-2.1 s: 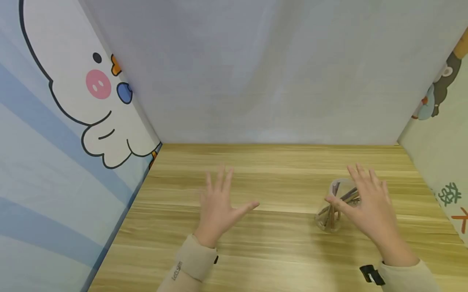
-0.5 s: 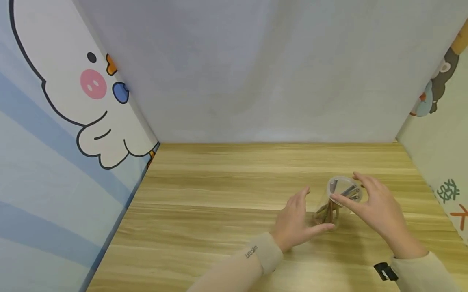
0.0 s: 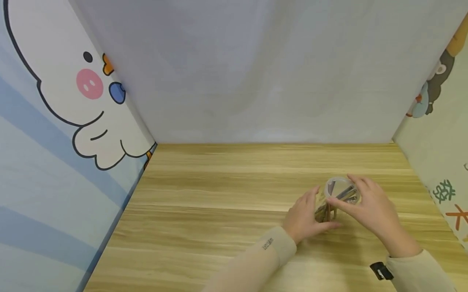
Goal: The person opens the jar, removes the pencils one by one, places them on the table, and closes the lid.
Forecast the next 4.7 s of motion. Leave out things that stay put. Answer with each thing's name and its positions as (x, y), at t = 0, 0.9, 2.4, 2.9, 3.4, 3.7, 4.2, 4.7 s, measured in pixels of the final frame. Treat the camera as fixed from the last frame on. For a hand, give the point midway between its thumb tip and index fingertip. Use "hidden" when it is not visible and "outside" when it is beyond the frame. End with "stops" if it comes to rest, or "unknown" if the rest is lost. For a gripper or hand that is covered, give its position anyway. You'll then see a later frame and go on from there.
right hand: (329, 183) (329, 183) (335, 188) (336, 189) (335, 187) (337, 190) (333, 186) (335, 186)

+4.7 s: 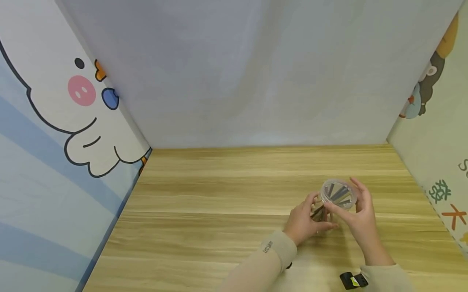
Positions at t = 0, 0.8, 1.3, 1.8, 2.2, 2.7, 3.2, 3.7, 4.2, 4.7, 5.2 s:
translucent round jar lid: (339, 194) (366, 190) (379, 199) (376, 212) (372, 217) (363, 220) (360, 221) stops
right hand: (331, 188) (354, 185) (367, 193) (367, 203) (363, 208) (354, 209) (352, 212) (357, 209) (349, 205) (334, 201) (323, 198)

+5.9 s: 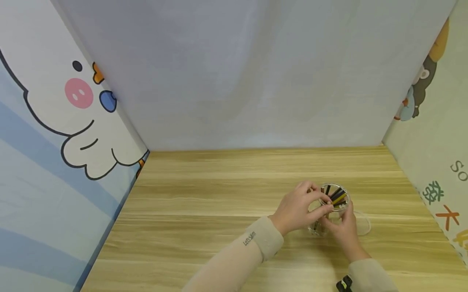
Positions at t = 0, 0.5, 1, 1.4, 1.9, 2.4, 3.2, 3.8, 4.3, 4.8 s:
yellow pencil: hidden (324, 214) (327, 200) (321, 186) (319, 170) (307, 177) (295, 201) (293, 216) (292, 220) (291, 221)
left hand: (322, 201) (322, 197) (320, 175) (316, 159) (310, 139) (302, 144) (289, 167) (288, 182) (286, 187) (283, 189)

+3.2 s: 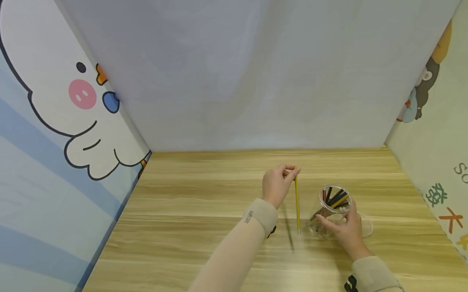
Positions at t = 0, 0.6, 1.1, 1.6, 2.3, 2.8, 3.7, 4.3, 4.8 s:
yellow pencil: (297, 202) (295, 218) (294, 221) stops
left hand: (291, 168) (289, 183) (287, 188) (285, 191) (285, 198) (285, 197) (314, 180) (334, 205) (334, 207)

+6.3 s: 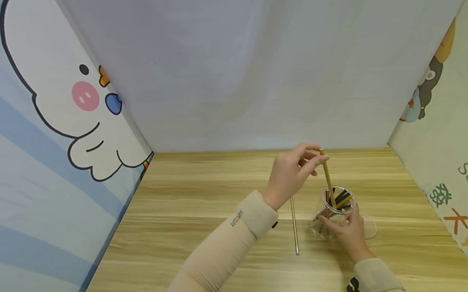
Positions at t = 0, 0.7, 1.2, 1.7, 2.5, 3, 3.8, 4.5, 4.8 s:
yellow pencil: (329, 182) (303, 183) (291, 194) (288, 209) (288, 223) (285, 225) (288, 223) stops
left hand: (316, 155) (291, 146) (283, 159) (283, 176) (281, 191) stops

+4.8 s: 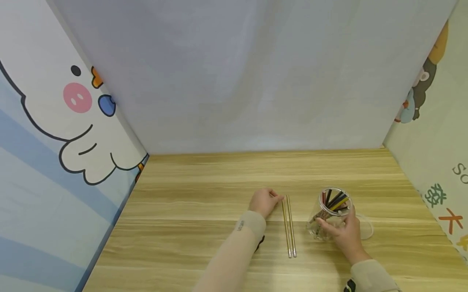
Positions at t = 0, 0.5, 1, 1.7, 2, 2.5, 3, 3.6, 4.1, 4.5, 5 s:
red and black striped pencil: hidden hidden hidden hidden hidden hidden hidden hidden (329, 217) (326, 213) (325, 202)
left hand: (276, 195) (279, 192) (287, 191) (306, 194) (316, 201) (327, 208) (332, 211) (332, 209) (331, 203) (328, 192) (316, 176)

